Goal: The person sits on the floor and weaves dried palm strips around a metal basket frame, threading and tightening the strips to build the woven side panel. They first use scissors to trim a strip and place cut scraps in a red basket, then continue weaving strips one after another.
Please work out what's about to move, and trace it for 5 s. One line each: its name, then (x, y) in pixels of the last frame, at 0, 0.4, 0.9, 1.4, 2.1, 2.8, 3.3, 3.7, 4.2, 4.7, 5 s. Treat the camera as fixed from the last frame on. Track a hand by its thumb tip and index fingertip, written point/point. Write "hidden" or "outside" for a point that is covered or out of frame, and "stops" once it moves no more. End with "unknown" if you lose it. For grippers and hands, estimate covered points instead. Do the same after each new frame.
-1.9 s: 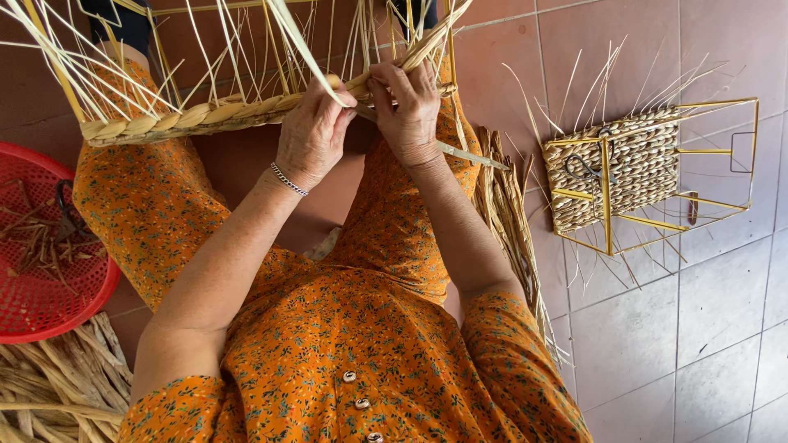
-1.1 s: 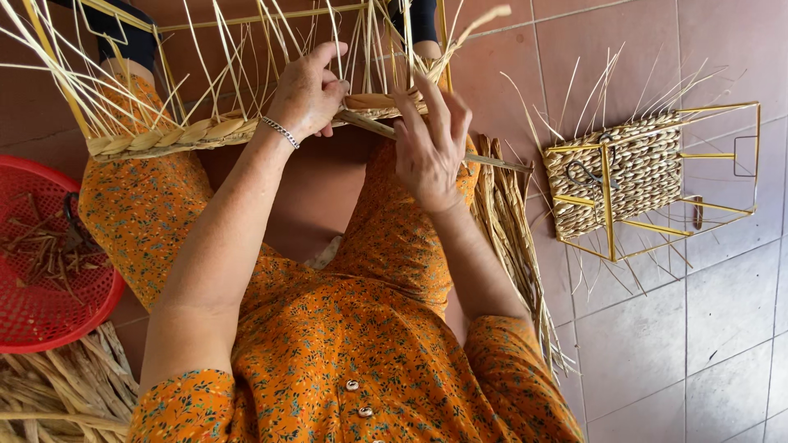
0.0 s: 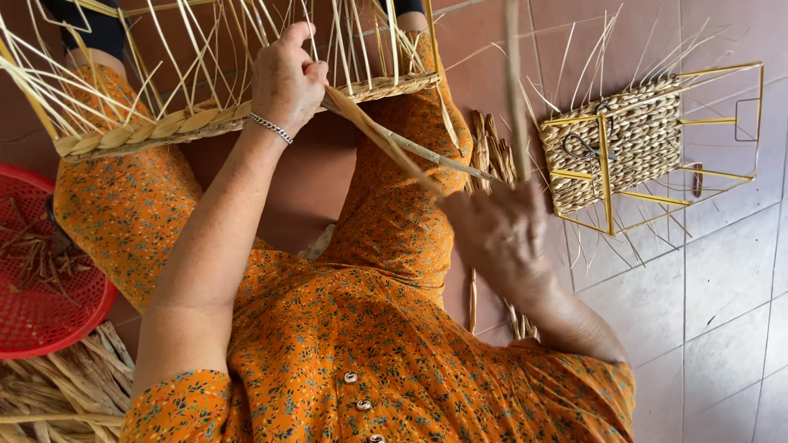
yellow metal basket frame with woven base and long upright strands: (244, 74) (243, 70) (242, 71) (239, 65) (240, 66) (261, 84) (301, 81) (281, 82) (253, 80) (243, 79) (242, 82)
tan dried palm strip: (400, 154) (419, 112) (425, 120) (458, 128) (466, 133) (401, 152) (389, 161) (411, 160) (475, 196) (471, 193) (472, 189)
greenish dried palm strip: (425, 153) (412, 135) (413, 155) (295, 24) (439, 29) (423, 102) (392, 103) (413, 97) (453, 82) (448, 67) (459, 121)
long thick dried palm strip: hidden hidden hidden hidden hidden hidden (504, 239) (520, 197) (511, 139) (525, 113) (488, 155)
left hand: (318, 59)/(311, 30) (324, 63)/(303, 12) (326, 79)/(333, 67) (328, 73)/(321, 67) (346, 85)/(340, 86) (320, 75)/(327, 51) (308, 91)/(309, 65) (321, 92)/(321, 84) (340, 110)/(335, 114) (335, 98)/(332, 105) (339, 69)/(323, 30)
right hand: (440, 198)/(469, 213) (504, 134)/(525, 146) (418, 132)/(398, 122) (362, 85)/(351, 47) (367, 70)/(373, 66) (435, 162)/(450, 139) (474, 171)/(480, 171) (502, 146)/(513, 147) (373, 109)/(380, 101) (350, 91)/(371, 82) (379, 109)/(381, 98)

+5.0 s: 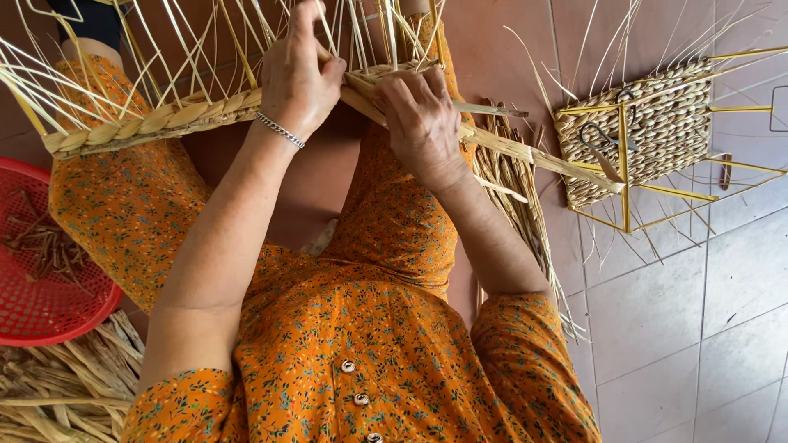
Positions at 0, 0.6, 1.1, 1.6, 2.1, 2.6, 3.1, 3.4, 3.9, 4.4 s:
yellow metal basket frame with woven base and long upright strands: (234, 68) (234, 60) (233, 55) (233, 53) (232, 54) (232, 58) (233, 57) (233, 56) stops
greenish dried palm strip: (468, 107) hidden hidden (473, 74) (481, 73) (479, 107) (469, 103) (462, 101) (452, 98) hidden
long thick dried palm strip: (499, 144) (505, 144) (362, 6) (355, 0) (455, 8) (460, 44) (538, 108) (534, 86) (459, 91) hidden
left hand: (339, 51)/(319, 9) (340, 69)/(350, 65) (354, 53)/(349, 60) (349, 55)/(340, 45) (371, 64)/(364, 60) (363, 39)/(355, 36) (367, 45)/(363, 8) (371, 47)/(363, 24) (376, 51)/(378, 54) (386, 89)/(396, 65)
right hand: (380, 95)/(382, 82) (413, 107)/(423, 95) (395, 72)/(388, 55) (374, 79)/(359, 76) (387, 47)/(390, 27) (386, 90)/(390, 80) (448, 104)/(449, 101) (456, 88)/(469, 68) (426, 144)/(415, 140) (423, 70)/(428, 55)

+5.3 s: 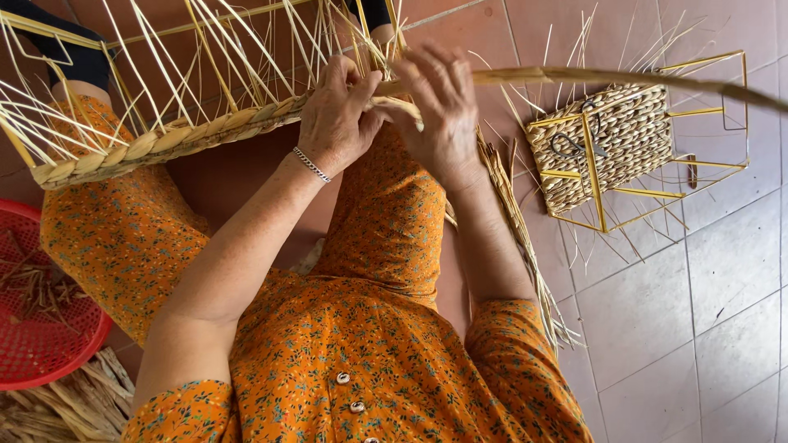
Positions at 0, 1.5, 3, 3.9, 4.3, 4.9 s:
long thick dried palm strip: hidden (465, 118) (511, 144) (521, 138) (519, 159) (507, 142)
left hand: (380, 103)/(377, 75) (363, 71)/(342, 40) (375, 63)/(364, 61) (374, 93)/(366, 97) (377, 65)/(364, 38) (386, 64)/(389, 59)
right hand: (380, 96)/(389, 69) (404, 133)/(411, 113) (390, 88)/(387, 81) (393, 67)/(413, 63) (410, 83)/(419, 81) (444, 118)/(430, 119)

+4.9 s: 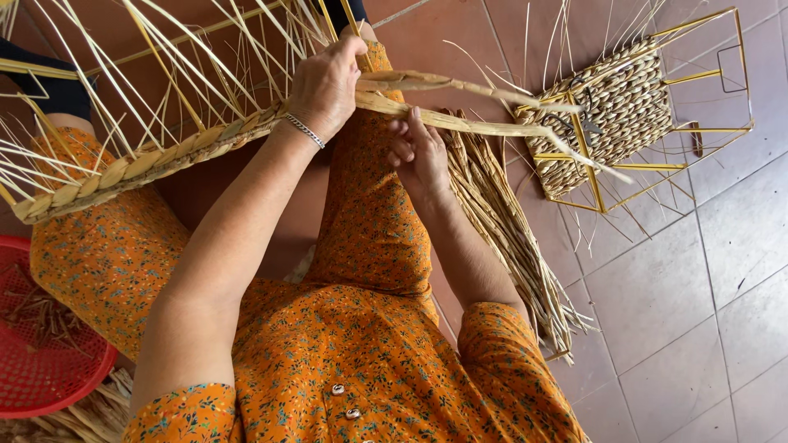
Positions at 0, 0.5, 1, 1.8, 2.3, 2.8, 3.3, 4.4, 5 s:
yellow metal basket frame with woven base and long upright strands: (182, 92) (178, 87) (177, 81) (187, 81) (180, 78) (194, 95) (212, 89) (193, 90) (190, 87)
long thick dried palm strip: (486, 128) (428, 16) (335, 3) (380, 5) (409, 5) (421, 14) (424, 10) (452, 85) (436, 65)
left hand: (355, 62)/(358, 57) (360, 77)/(360, 72) (341, 59)/(324, 26) (344, 89)/(343, 77) (358, 85)/(354, 79) (265, 195)/(266, 189) (181, 148)/(134, 125) (331, 106)/(332, 94) (362, 75)/(361, 86)
right hand: (418, 110)/(405, 113) (394, 38)/(391, 25) (376, 20)/(357, 20) (387, 12)/(372, 25) (431, 13)/(413, 16) (438, 24)/(436, 20) (447, 24)/(437, 29) (499, 73)/(485, 76) (387, 129)/(401, 113)

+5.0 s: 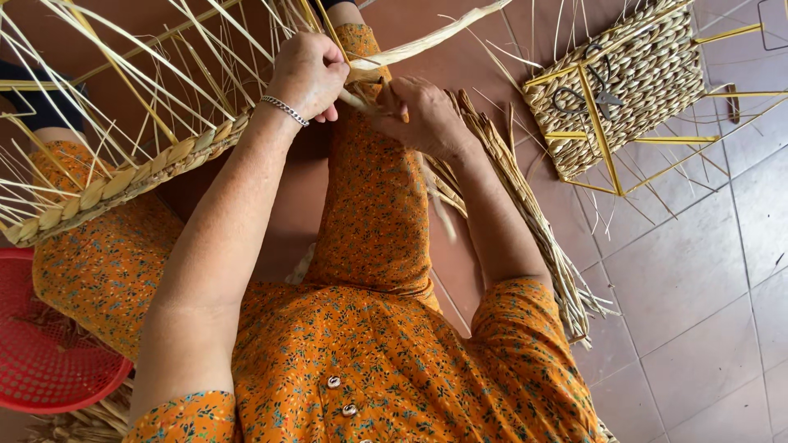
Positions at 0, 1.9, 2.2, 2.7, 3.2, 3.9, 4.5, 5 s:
yellow metal basket frame with woven base and long upright strands: (160, 92) outside (140, 24) (211, 81) (175, 82) (198, 81) (194, 79) (201, 81)
long thick dried palm strip: (425, 43) outside (264, 112) (291, 173) (338, 182) (391, 136) (70, 430) outside
left hand: (344, 62)/(344, 74) outside (29, 166)/(29, 143) (125, 190)/(71, 187) (123, 198)/(93, 192) (186, 186)/(174, 183) (116, 237)/(108, 234) (106, 240)/(96, 236)
right hand: (377, 118)/(392, 100) outside outside (405, 108)/(458, 64) (201, 194)/(178, 171) (208, 116)/(209, 123) (158, 169)/(185, 166) (138, 169)/(152, 169)

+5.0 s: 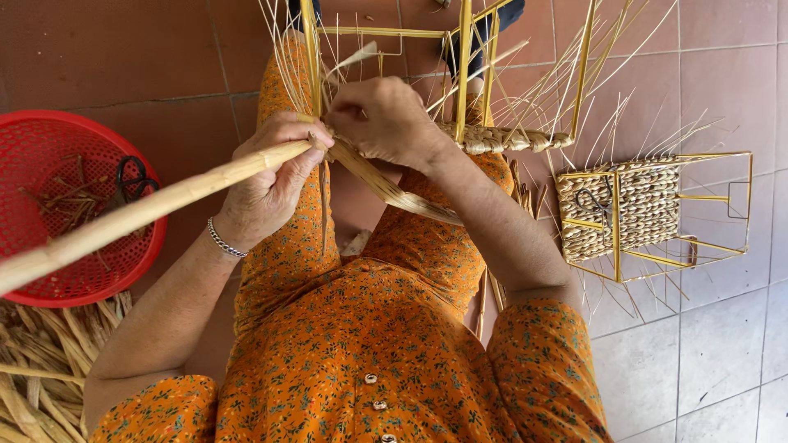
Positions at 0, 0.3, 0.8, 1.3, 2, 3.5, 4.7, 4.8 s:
yellow metal basket frame with woven base and long upright strands: (443, 76) (442, 76) (439, 78) (442, 73) (443, 81) (443, 85) (432, 109) (430, 115)
long thick dried palm strip: (154, 207) (274, 41) (488, 56) (481, 58) (509, 133) hidden (432, 206) (435, 211)
left hand: (321, 148)/(322, 141) (332, 121)/(317, 98) (357, 149)/(348, 133) (335, 126)/(328, 110) (348, 150)/(340, 140) (374, 146)/(403, 81) (357, 122)/(361, 113) (351, 128)/(354, 121)
right hand: (332, 113)/(338, 118) (368, 155)/(363, 145) (365, 120)/(343, 98) (413, 112)/(404, 77) (373, 138)/(398, 117) (392, 135)/(400, 121) (567, 178)/(578, 171) (558, 195)/(566, 189)

